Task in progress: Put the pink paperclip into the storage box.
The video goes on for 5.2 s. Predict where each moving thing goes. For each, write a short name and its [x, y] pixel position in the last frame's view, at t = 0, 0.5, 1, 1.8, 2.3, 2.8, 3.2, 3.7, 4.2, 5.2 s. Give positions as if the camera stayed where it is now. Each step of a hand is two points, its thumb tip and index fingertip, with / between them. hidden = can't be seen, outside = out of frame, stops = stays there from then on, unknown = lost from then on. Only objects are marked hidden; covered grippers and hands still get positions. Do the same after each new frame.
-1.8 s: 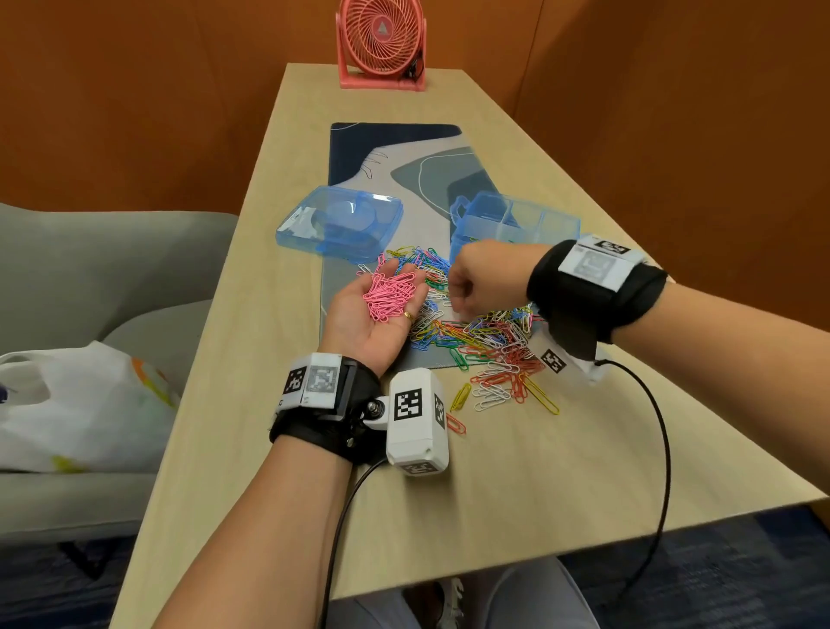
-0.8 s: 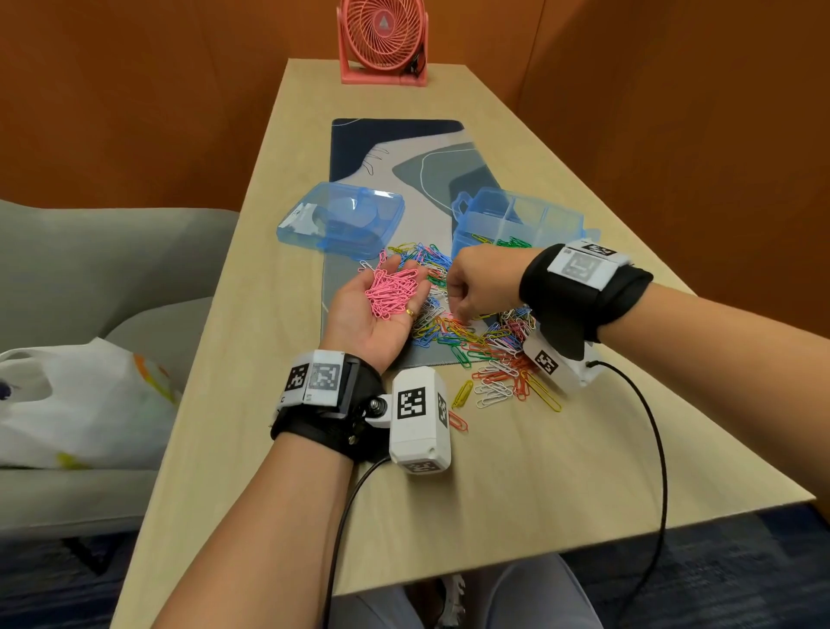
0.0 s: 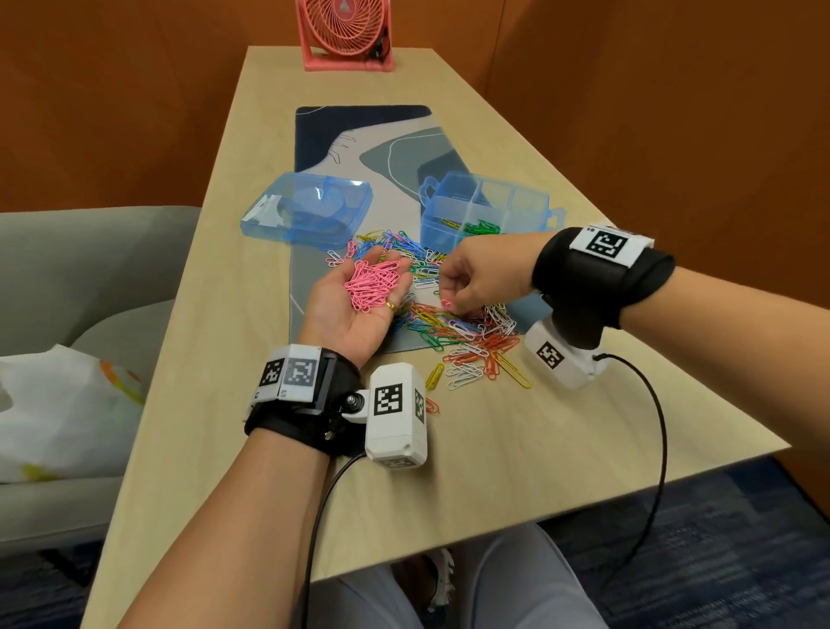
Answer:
right hand: [449, 305]/[450, 306] [471, 286]/[468, 290] [462, 286]/[471, 291] [457, 300]/[463, 297] [465, 273]/[468, 280] [460, 295]/[458, 294] [466, 269]/[462, 268] [389, 254]/[384, 253] [471, 323]/[467, 322] [461, 292]/[461, 300]

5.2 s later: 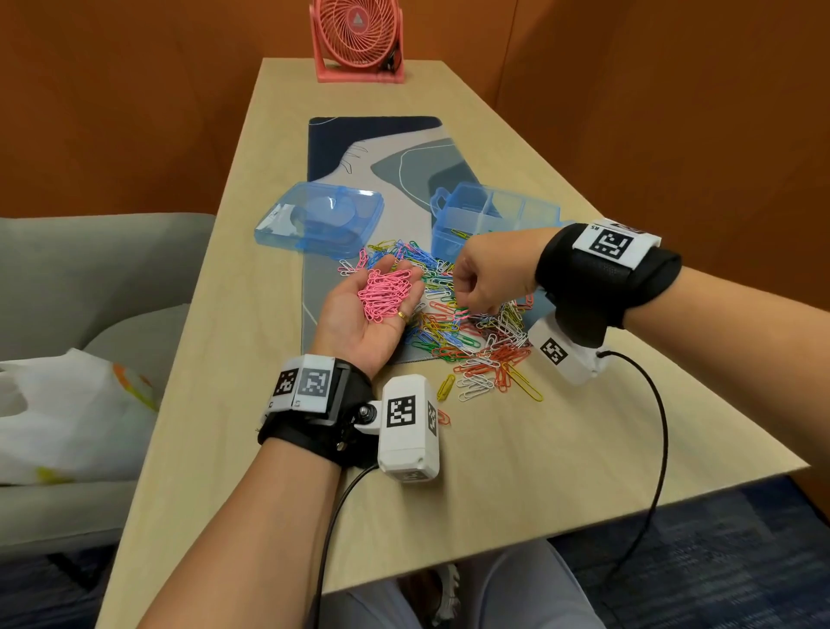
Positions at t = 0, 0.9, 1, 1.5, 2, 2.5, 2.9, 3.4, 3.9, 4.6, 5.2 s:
bunch of pink paperclips: [384, 294] [383, 294] [383, 294] [383, 293] [353, 285] [335, 284] [339, 290] [341, 288] [339, 288] [340, 288] [310, 286]
left hand: [374, 268]/[396, 259] [370, 269]/[394, 261] [370, 268]/[394, 260] [373, 269]/[395, 261] [341, 263]/[358, 250] [321, 262]/[343, 250] [327, 268]/[347, 256] [328, 266]/[348, 254] [327, 266]/[347, 255] [326, 267]/[347, 255] [295, 266]/[315, 251]
right hand: [472, 303]/[472, 311] [452, 306]/[455, 310] [453, 295]/[457, 303] [428, 242]/[417, 247] [426, 270]/[406, 284] [416, 282]/[412, 280] [423, 276]/[419, 274] [419, 269]/[419, 272] [413, 296]/[416, 289] [365, 265]/[364, 262] [384, 235]/[366, 248]

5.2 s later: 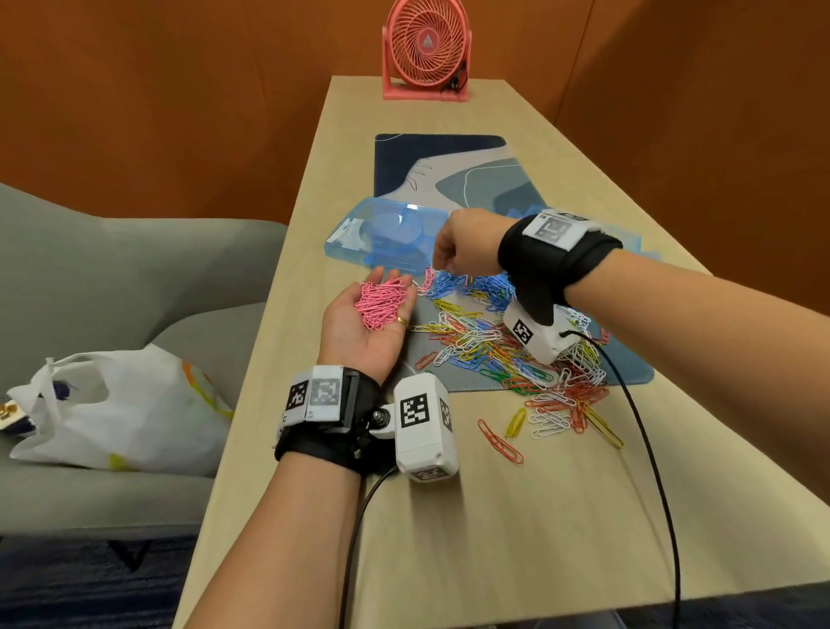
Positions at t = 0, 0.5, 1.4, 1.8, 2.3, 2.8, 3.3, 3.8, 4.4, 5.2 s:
pink paperclip: [428, 279] [429, 280] hidden hidden hidden [430, 277] [395, 275] hidden hidden hidden
left hand: [366, 282]/[389, 269] [346, 281]/[369, 267] stops
right hand: [455, 256]/[434, 268] [449, 259]/[425, 267] [432, 283]/[430, 283] [439, 280]/[435, 290] [440, 286]/[442, 288] [431, 272]/[428, 273] [404, 260]/[393, 262] [429, 272]/[429, 273] [431, 295]/[431, 288] [413, 288]/[422, 281]

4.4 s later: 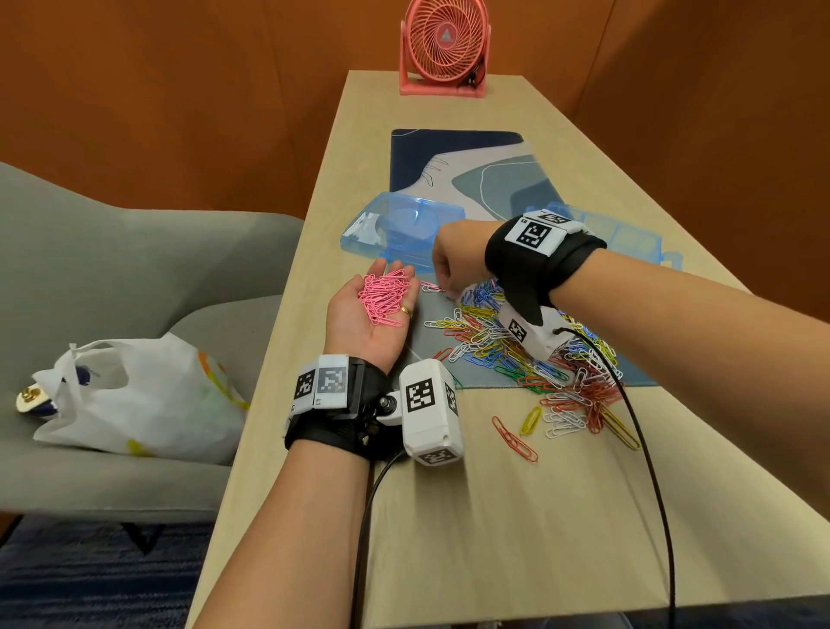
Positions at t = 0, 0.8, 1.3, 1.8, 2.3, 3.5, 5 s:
bunch of pink paperclips: [384, 296] [385, 296] [407, 303] [427, 307] stops
left hand: [366, 275]/[390, 260] [368, 275]/[392, 260] [396, 278]/[417, 261] [413, 282]/[438, 271] [411, 282]/[437, 273] [410, 280]/[434, 271] [415, 284]/[439, 272]
right hand: [446, 291]/[447, 284] [429, 284]/[437, 277] [426, 263]/[425, 267] [505, 271]/[509, 265] [487, 283]/[493, 276] [483, 274]/[493, 259] [457, 261]/[447, 264]

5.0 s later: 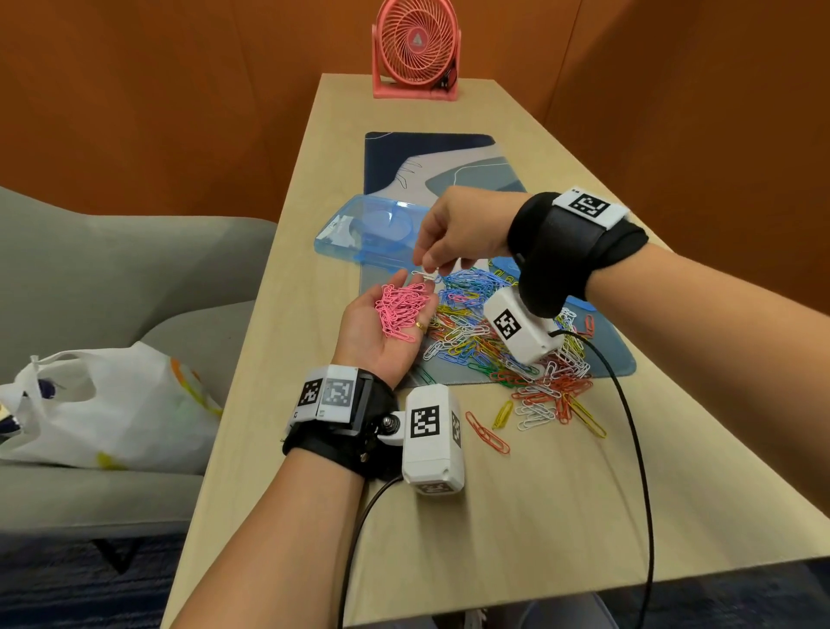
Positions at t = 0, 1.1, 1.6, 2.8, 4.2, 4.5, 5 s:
bunch of pink paperclips: [401, 309] [416, 309] [440, 301] [438, 307] [439, 307] [444, 308] [445, 311]
left hand: [389, 285]/[411, 273] [408, 284]/[432, 274] [430, 276]/[453, 267] [426, 281]/[450, 273] [424, 281]/[450, 275] [437, 281]/[458, 271] [439, 285]/[462, 275]
right hand: [429, 261]/[419, 264] [500, 259]/[486, 267] [541, 275]/[508, 284] [519, 306]/[523, 313] [499, 309]/[513, 306] [479, 282]/[467, 279] [596, 265]/[607, 267]

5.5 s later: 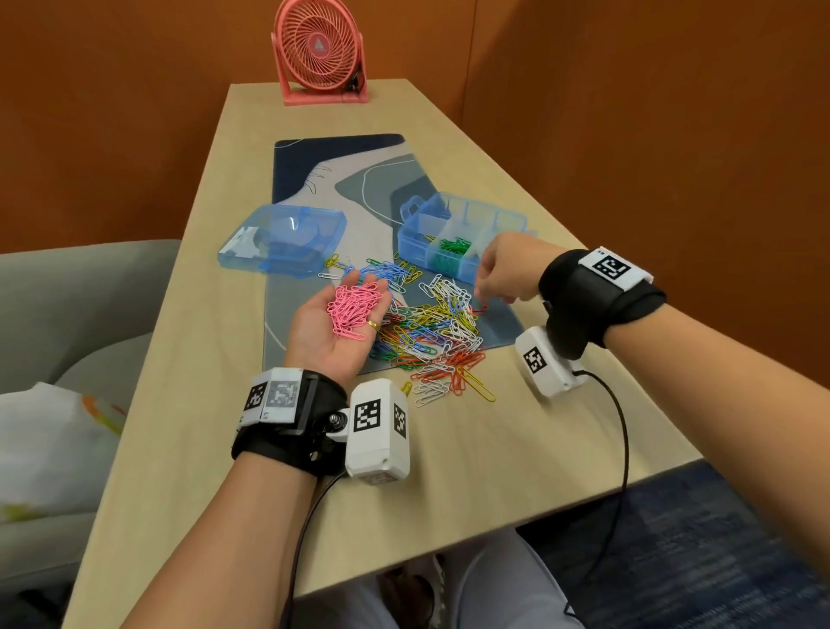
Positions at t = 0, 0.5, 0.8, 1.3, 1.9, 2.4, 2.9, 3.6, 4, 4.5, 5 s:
bunch of pink paperclips: [353, 309] [368, 310] [372, 309] [350, 312] [348, 312] [346, 314] [377, 317] [338, 302] [310, 275] [248, 286] [273, 283]
blue compartment storage box: [462, 239] [462, 239] [462, 239] [462, 239] [462, 239] [462, 239] [462, 239] [469, 238] [439, 263] [381, 331] [378, 330]
pink paperclip: [477, 309] [469, 313] [467, 311] [460, 309] [458, 303] [461, 305] [405, 280] hidden hidden hidden hidden
left hand: [343, 283]/[363, 272] [352, 284]/[378, 273] [357, 284]/[384, 273] [337, 287]/[361, 273] [335, 285]/[358, 272] [331, 288]/[357, 275] [364, 295]/[388, 284] [327, 277]/[349, 263] [288, 249]/[317, 233] [229, 256]/[257, 253] [263, 253]/[267, 253]
right hand: [478, 294]/[482, 297] [472, 314]/[487, 314] [474, 306]/[481, 313] [463, 311]/[467, 308] [460, 309]/[463, 303] [469, 303]/[474, 306] [416, 265]/[408, 269] [498, 252]/[503, 253] [492, 265]/[487, 263] [455, 331]/[439, 321] [454, 325]/[436, 312]

